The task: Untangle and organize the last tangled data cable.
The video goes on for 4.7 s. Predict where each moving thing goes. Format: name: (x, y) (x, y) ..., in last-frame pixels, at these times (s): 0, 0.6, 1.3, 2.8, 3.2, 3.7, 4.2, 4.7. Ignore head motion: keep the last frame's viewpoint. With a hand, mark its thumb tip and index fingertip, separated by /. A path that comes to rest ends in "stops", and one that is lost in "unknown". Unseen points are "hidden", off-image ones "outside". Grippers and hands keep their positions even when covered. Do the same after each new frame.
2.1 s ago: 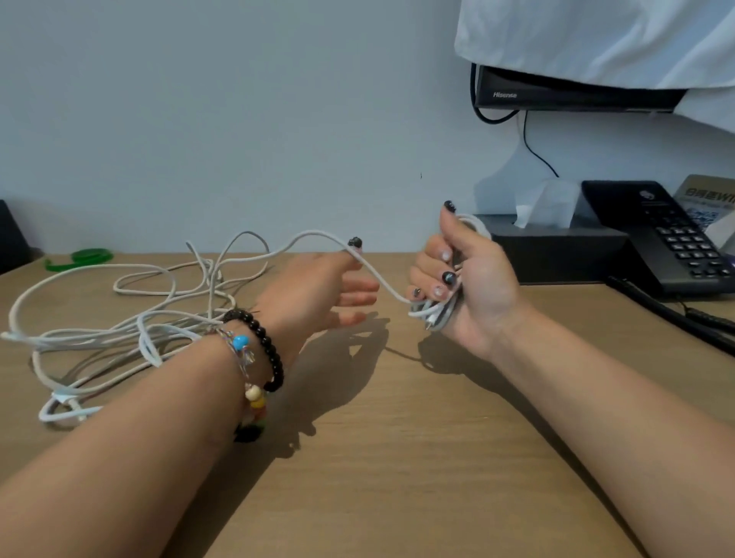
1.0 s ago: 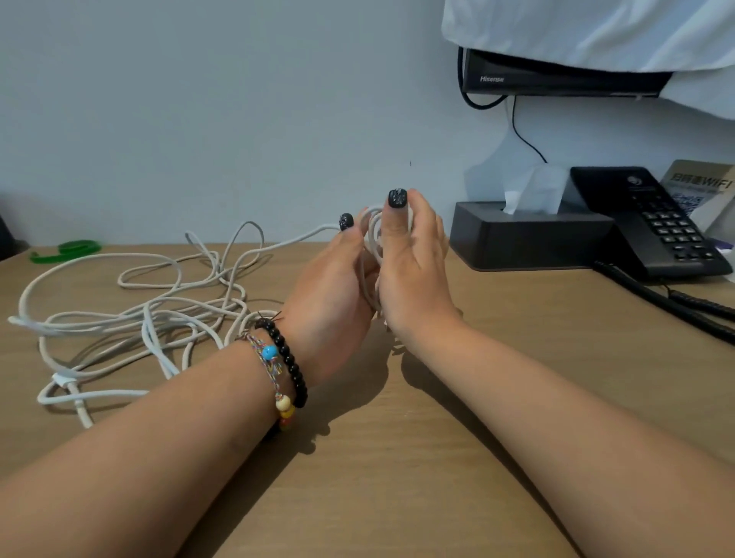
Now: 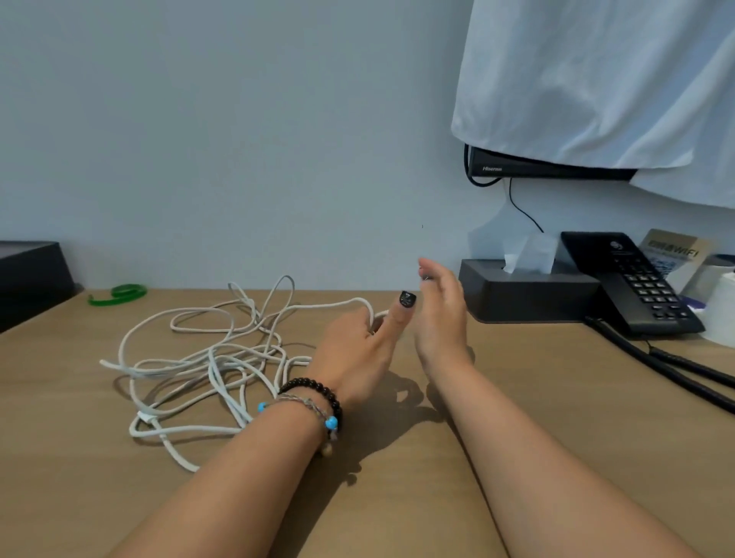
white data cable: (370, 316) (294, 349) (302, 329) (322, 340) (304, 337) (291, 334) (318, 352) (321, 320)
left hand: (417, 291)/(381, 338) (334, 271)/(319, 299) (314, 261)/(326, 256) (343, 286)/(357, 295) (295, 263)/(303, 275) (289, 255)/(294, 274) (358, 302)/(352, 307) (318, 261)/(341, 281)
right hand: (421, 280)/(418, 255) (358, 300)/(359, 322) (397, 272)/(370, 287) (365, 307)/(356, 318) (359, 297)/(363, 315) (384, 296)/(377, 307) (361, 314)/(350, 322) (346, 312)/(330, 305)

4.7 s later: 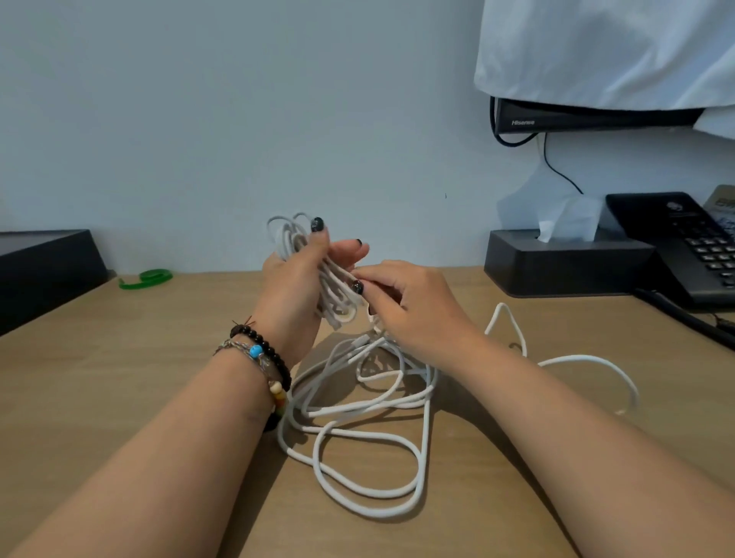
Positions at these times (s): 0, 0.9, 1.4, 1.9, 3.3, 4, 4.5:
white data cable: (334, 293) (331, 258) (378, 280) (389, 292) (331, 311) (326, 309) (331, 301)
left hand: (328, 230)/(353, 251) (387, 242)/(358, 261) (421, 283)/(410, 281) (407, 302)/(409, 303) (361, 247)/(377, 262) (358, 248)/(363, 247) (357, 240)/(355, 234)
right hand: (360, 284)/(343, 277) (396, 296)/(388, 315) (411, 262)/(403, 258) (413, 262)/(413, 245) (378, 315)/(358, 310) (368, 322)/(345, 314) (377, 324)/(367, 330)

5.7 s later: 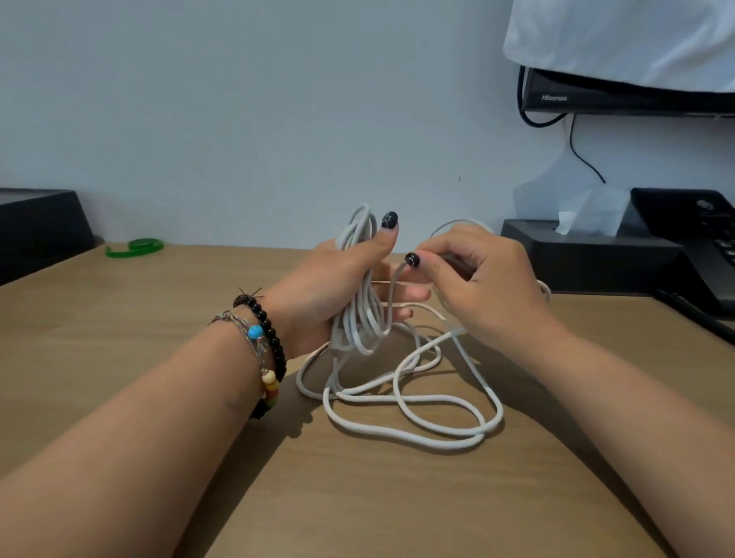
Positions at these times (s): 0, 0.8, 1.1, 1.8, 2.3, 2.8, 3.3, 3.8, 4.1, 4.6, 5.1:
white data cable: (363, 311) (345, 297) (345, 309) (333, 270) (310, 275) (293, 259) (280, 268) (230, 268) (319, 274) (290, 262) (341, 298)
left hand: (403, 227)/(414, 263) (377, 233)/(374, 238) (397, 240)/(401, 241) (321, 187)/(330, 216) (305, 183)/(305, 210) (276, 166)/(278, 197) (259, 188)/(264, 211) (197, 221)/(204, 236) (322, 192)/(306, 220) (270, 166)/(273, 205) (384, 224)/(387, 265)
right hand: (416, 250)/(409, 256) (433, 254)/(422, 251) (421, 259)/(408, 262) (394, 283)/(396, 253) (435, 259)/(425, 261) (450, 231)/(444, 219) (455, 252)/(441, 242) (528, 282)/(518, 255) (398, 269)/(386, 244) (413, 293)/(413, 313) (374, 312)/(370, 307)

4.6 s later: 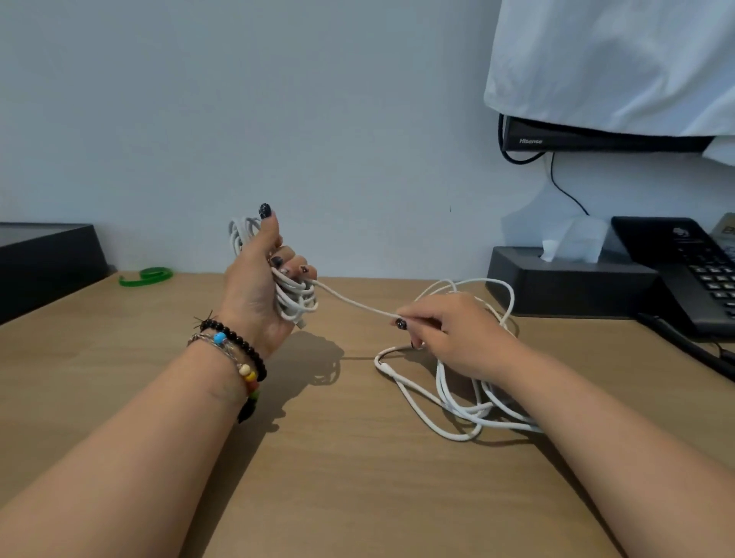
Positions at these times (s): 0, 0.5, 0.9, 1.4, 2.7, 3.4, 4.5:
white data cable: (292, 293) (338, 326) (344, 350) (327, 316) (332, 326) (330, 325) (333, 313)
left hand: (275, 209)/(276, 243) (376, 259)/(380, 295) (405, 297)/(399, 315) (344, 271)/(351, 267) (351, 239)/(338, 270) (346, 249)/(333, 277) (379, 247)/(369, 256)
right hand: (405, 319)/(405, 338) (368, 339)/(365, 334) (394, 303)/(410, 305) (432, 280)/(418, 259) (412, 313)/(409, 327) (445, 248)/(440, 244) (456, 245)/(446, 220)

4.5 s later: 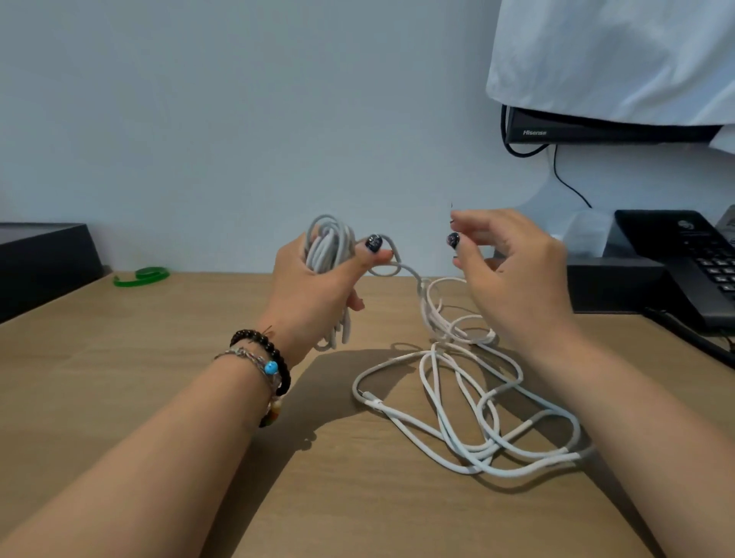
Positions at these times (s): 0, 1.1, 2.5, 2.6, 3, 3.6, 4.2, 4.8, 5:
white data cable: (335, 311) (350, 316) (326, 299) (333, 304) (357, 279) (328, 293) (318, 297) (280, 281) (286, 289)
left hand: (383, 241)/(372, 251) (384, 236)/(381, 259) (330, 211)/(343, 231) (355, 224)/(372, 247) (412, 280)/(377, 269) (300, 215)/(304, 242) (305, 213)/(309, 232) (245, 215)/(252, 233) (262, 224)/(263, 241)
right hand: (462, 239)/(451, 213) (397, 305)/(368, 308) (395, 288)/(366, 295) (391, 292)/(367, 292) (382, 314)/(381, 343) (375, 313)/(366, 329) (398, 310)/(391, 301) (417, 286)/(431, 291) (418, 285)/(431, 293)

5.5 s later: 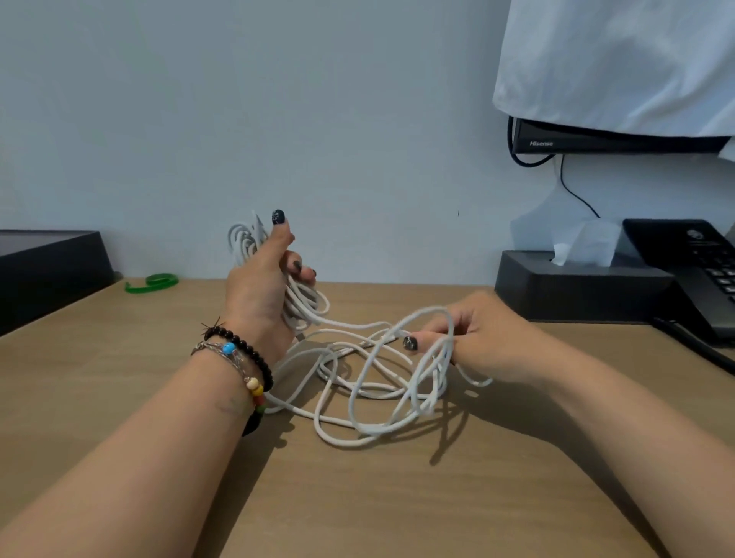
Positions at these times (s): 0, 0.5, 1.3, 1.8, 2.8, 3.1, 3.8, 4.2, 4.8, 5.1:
white data cable: (303, 301) (368, 342) (335, 322) (363, 289) (326, 325) (323, 326) (295, 315) (280, 309) (327, 320) (324, 325)
left hand: (289, 216)/(295, 239) (405, 302)/(406, 313) (350, 267)/(355, 252) (397, 296)/(373, 288) (329, 266)/(327, 266) (325, 267)/(321, 266) (287, 272)/(282, 273) (272, 268)/(261, 268) (361, 265)/(349, 267) (364, 261)/(362, 270)
right hand: (403, 338)/(404, 357) (411, 304)/(430, 311) (448, 309)/(427, 279) (443, 289)/(459, 225) (437, 273)/(441, 285) (447, 274)/(448, 282) (502, 251)/(487, 272) (446, 300)/(458, 319) (414, 315)/(416, 320) (384, 327)/(382, 284)

